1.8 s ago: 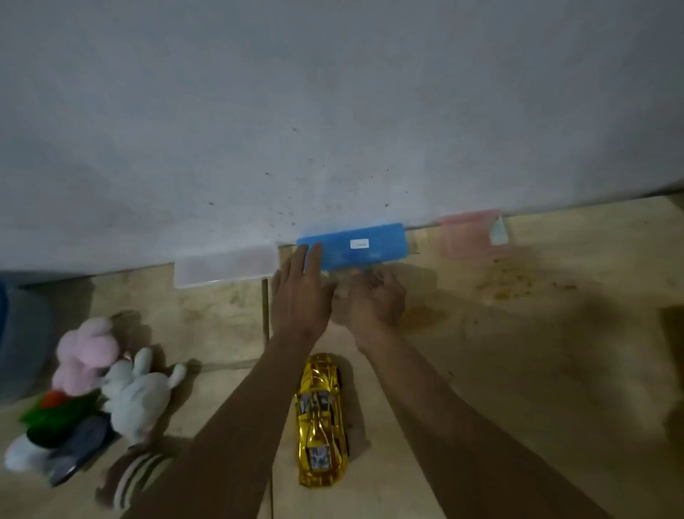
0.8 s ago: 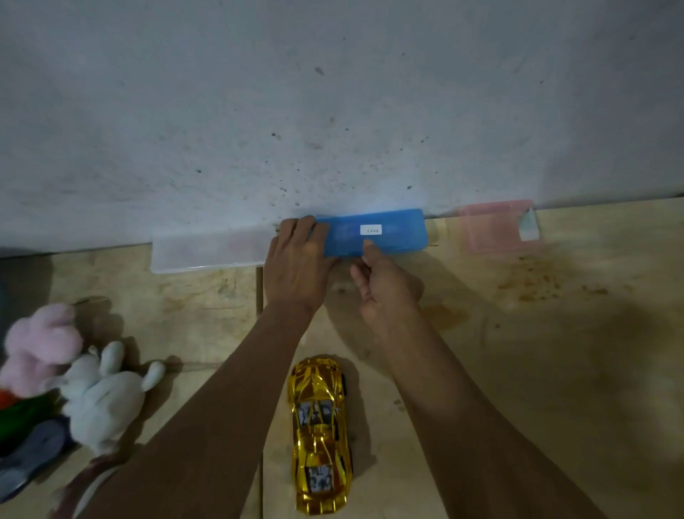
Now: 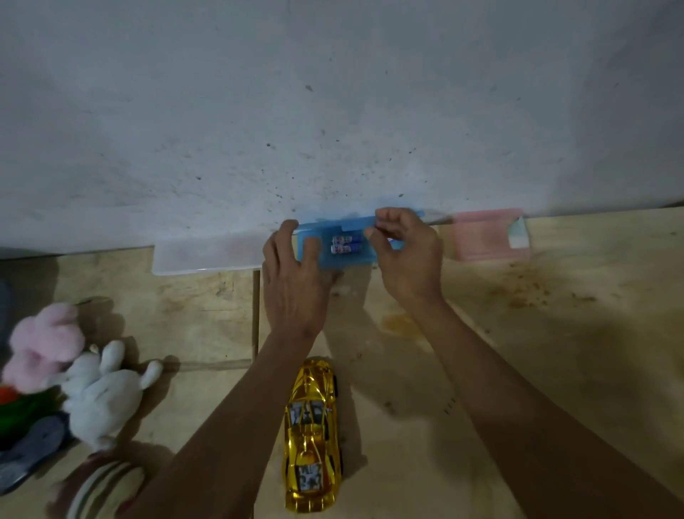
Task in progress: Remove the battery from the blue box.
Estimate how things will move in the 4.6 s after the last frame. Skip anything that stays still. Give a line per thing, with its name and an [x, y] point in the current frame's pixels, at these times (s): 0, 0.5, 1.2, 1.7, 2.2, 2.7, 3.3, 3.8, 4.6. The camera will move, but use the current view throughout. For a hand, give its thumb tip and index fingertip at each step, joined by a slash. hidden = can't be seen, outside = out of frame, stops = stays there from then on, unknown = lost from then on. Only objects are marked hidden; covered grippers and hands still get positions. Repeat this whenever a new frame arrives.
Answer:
blue plastic box: [358, 240] [361, 251] [365, 249] [365, 249] [365, 247] [366, 245] [367, 246] [364, 249] [364, 259]
bunch of three blue batteries: [346, 245] [346, 245] hidden hidden [361, 266] [376, 316] [364, 313] [367, 315] [387, 315]
left hand: [334, 276]/[310, 244] [332, 283]/[326, 264] [330, 289]/[314, 233] [334, 287]/[301, 225] [335, 289]/[303, 225] [339, 285]/[308, 221] [339, 286]/[310, 220] [337, 289]/[308, 224] [331, 284]/[322, 260]
right hand: [371, 230]/[379, 215] [376, 260]/[367, 250] [346, 270]/[358, 269] [340, 265]/[360, 268] [341, 260]/[368, 261] [351, 306]/[377, 313] [351, 311]/[371, 302] [352, 314]/[366, 297] [397, 278]/[395, 254]

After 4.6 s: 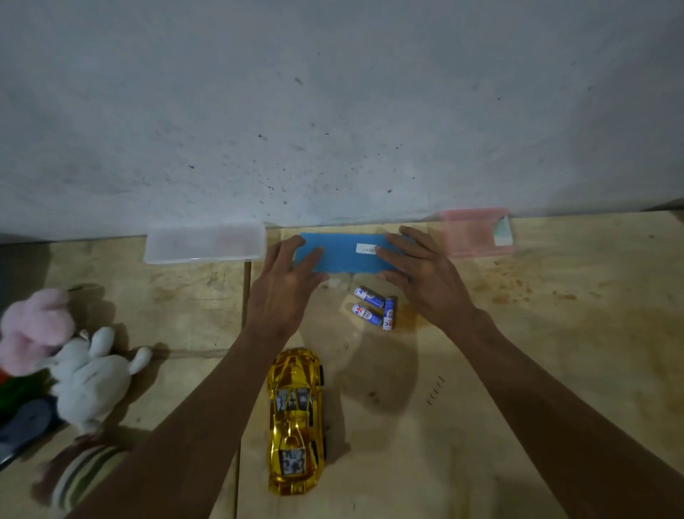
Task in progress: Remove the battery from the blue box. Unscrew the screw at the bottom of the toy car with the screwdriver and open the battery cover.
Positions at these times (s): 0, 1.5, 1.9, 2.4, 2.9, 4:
blue plastic box: [353, 253] [343, 236] stops
clear plastic box: [205, 243] [205, 243] [209, 242] [203, 239] [187, 244] [203, 246]
left hand: [320, 276]/[312, 252] [172, 274]/[151, 231] [176, 264]/[166, 235] [174, 262]/[155, 220] [164, 251]/[131, 224] [174, 274]/[129, 218]
right hand: [385, 271]/[383, 249] [203, 263]/[227, 259] [205, 247]/[234, 260] [199, 257]/[211, 253] [212, 257]/[209, 216] [201, 258]/[190, 239]

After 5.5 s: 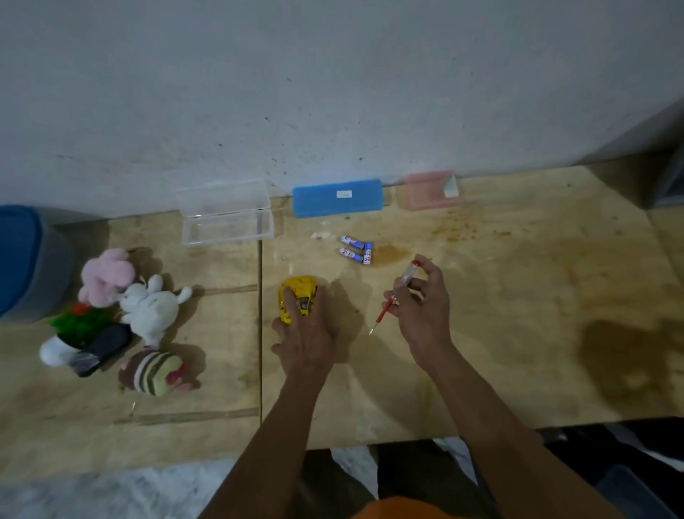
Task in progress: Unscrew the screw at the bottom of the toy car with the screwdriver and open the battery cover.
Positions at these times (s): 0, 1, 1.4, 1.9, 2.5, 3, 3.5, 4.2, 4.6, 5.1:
red and clear screwdriver: [394, 295] [278, 231] [246, 226] [164, 217] [180, 138] [283, 130] [263, 132] [237, 123] [232, 126] [244, 130]
gold toy car: [300, 307] [190, 326] [162, 342] [38, 355] [102, 321] [176, 308] [176, 320] [161, 331] [166, 334] [175, 341]
black battery cover: hidden [31, 400] outside hidden hidden hidden hidden hidden hidden hidden
left hand: [329, 331]/[322, 285] [219, 337]/[203, 252] [234, 368]/[204, 263] [184, 376]/[138, 242] [253, 343]/[170, 192] [299, 340]/[213, 175] [306, 343]/[218, 176] [300, 352]/[211, 180] [299, 355]/[211, 187] [301, 362]/[220, 189]
right hand: [399, 279]/[414, 257] [276, 206]/[297, 154] [240, 202]/[260, 135] [154, 205]/[174, 113] [165, 130]/outside [268, 123]/outside [249, 129]/outside [217, 120]/outside [225, 122]/outside [213, 126]/outside

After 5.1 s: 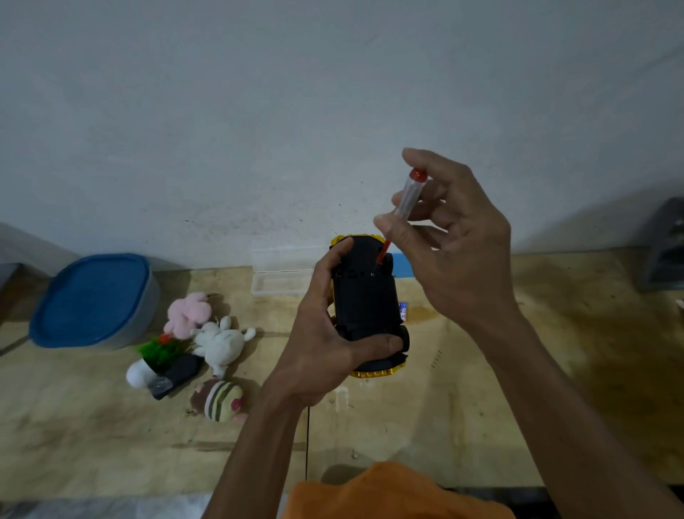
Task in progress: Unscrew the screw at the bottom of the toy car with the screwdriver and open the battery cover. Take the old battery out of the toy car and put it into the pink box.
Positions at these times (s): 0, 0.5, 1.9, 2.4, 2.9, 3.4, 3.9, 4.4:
red and clear screwdriver: [399, 216] [399, 280] [397, 274] [455, 284] [423, 341] [412, 343] [432, 340] [427, 354]
gold toy car: [367, 305] [365, 309] [355, 314] [361, 329] [369, 368] [344, 362] [343, 353] [371, 344]
black battery cover: [367, 301] [363, 305] [354, 307] [406, 297] [401, 356] [391, 357] stops
blue and white battery: hidden hidden hidden [357, 315] [364, 355] [340, 350] [341, 341] [368, 332]
blue and white battery: hidden hidden hidden [358, 325] [367, 365] [342, 358] [341, 350] [370, 340]
blue and white battery: hidden hidden hidden [361, 336] [370, 374] [343, 367] [342, 358] [371, 349]
left hand: [398, 348]/[362, 243] [395, 350]/[354, 245] [383, 353]/[346, 257] [389, 361]/[349, 281] [402, 397]/[351, 327] [367, 390]/[332, 322] [367, 386]/[336, 312] [393, 374]/[360, 303]
right hand: [385, 214]/[411, 153] [367, 279]/[351, 274] [365, 278]/[361, 280] [418, 274]/[415, 276] [408, 341]/[406, 346] [398, 342]/[403, 349] [426, 338]/[424, 337] [421, 343]/[424, 341]

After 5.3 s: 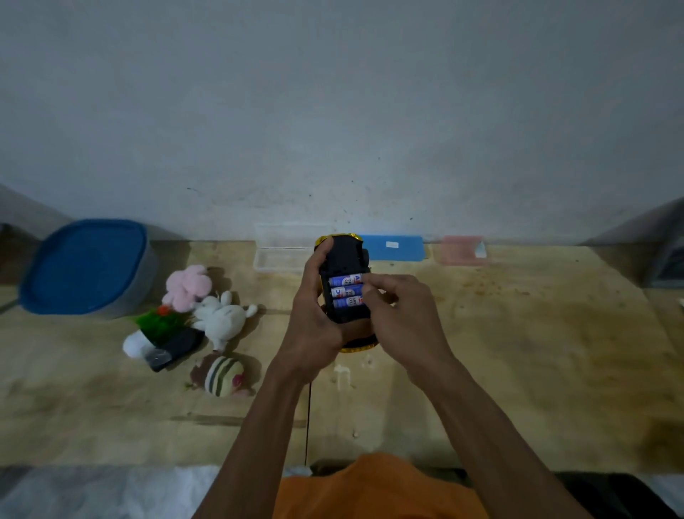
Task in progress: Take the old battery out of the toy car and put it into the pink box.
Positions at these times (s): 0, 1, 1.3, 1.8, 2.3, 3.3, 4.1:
gold toy car: [346, 292] [335, 313] [334, 316] [335, 322] [340, 323] [319, 305] [317, 303]
blue and white battery: [345, 280] [352, 276] hidden hidden hidden hidden [365, 316]
blue and white battery: [346, 291] [332, 308] [325, 312] [331, 318] [331, 310] hidden hidden
blue and white battery: [348, 302] [334, 319] [332, 323] [333, 326] [329, 321] [321, 312] [321, 310]
left hand: [376, 326]/[339, 245] [359, 350]/[326, 264] [356, 352]/[326, 266] [353, 359]/[331, 270] [357, 359]/[338, 272] [351, 340]/[308, 256] [349, 336]/[305, 257]
right hand: [370, 283]/[364, 270] [367, 260]/[369, 251] [331, 299]/[323, 294] [330, 301]/[310, 303] [324, 315]/[328, 306] [345, 302]/[330, 312] [341, 300]/[338, 302]

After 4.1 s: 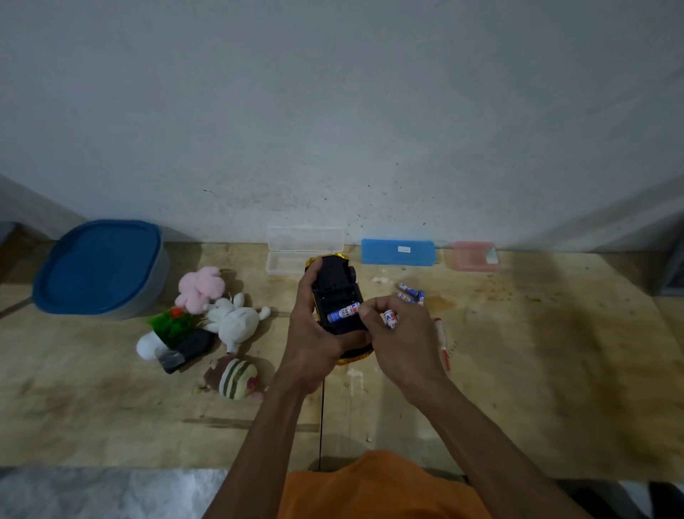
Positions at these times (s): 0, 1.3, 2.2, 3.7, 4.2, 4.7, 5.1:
gold toy car: [341, 306] [349, 336] [373, 340] [380, 331] stops
blue and white battery: [389, 319] [431, 328] hidden [489, 300] [484, 276] [480, 252] [464, 262]
blue and white battery: hidden [431, 327] hidden hidden hidden hidden [473, 264]
blue and white battery: [344, 312] [431, 327] hidden hidden hidden hidden [484, 263]
pink plastic box: [474, 256] [474, 256] [474, 256] [481, 251] stops
left hand: [373, 339]/[330, 260] [368, 370]/[342, 298] [386, 374]/[367, 306] [475, 266]/[459, 248] [472, 266]/[460, 239] [469, 267]/[460, 248] [468, 265]/[461, 246]
right hand: [365, 303]/[361, 305] [428, 288]/[417, 301] [446, 305]/[445, 327] [485, 261]/[477, 274] [492, 246]/[493, 246] [476, 252]/[471, 249] [497, 250]/[491, 244]

